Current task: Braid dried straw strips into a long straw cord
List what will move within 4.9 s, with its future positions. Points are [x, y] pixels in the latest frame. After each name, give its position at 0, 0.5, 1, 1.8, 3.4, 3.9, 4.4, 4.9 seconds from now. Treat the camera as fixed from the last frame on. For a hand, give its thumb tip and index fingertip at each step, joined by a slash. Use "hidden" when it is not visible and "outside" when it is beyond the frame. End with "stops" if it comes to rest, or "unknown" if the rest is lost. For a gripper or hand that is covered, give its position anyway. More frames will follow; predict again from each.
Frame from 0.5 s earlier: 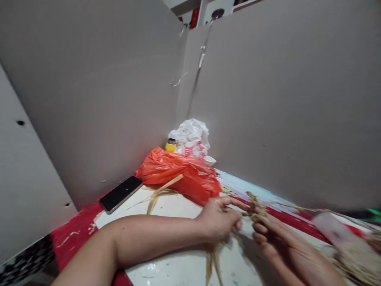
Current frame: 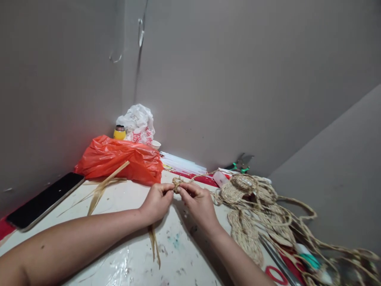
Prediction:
short straw braid with loose strips: [177, 188] [181, 195] [184, 190] stops
left hand: [175, 192]/[185, 192] [176, 197]/[190, 186] [179, 195]/[185, 184] [188, 186]/[188, 190] unknown
right hand: [179, 188]/[177, 188] [184, 191]/[185, 194] [192, 178]/[195, 184] [185, 172]/[186, 175] [184, 189]/[189, 186] [186, 190]/[188, 184] [186, 191]/[186, 189] [185, 188]/[190, 194]

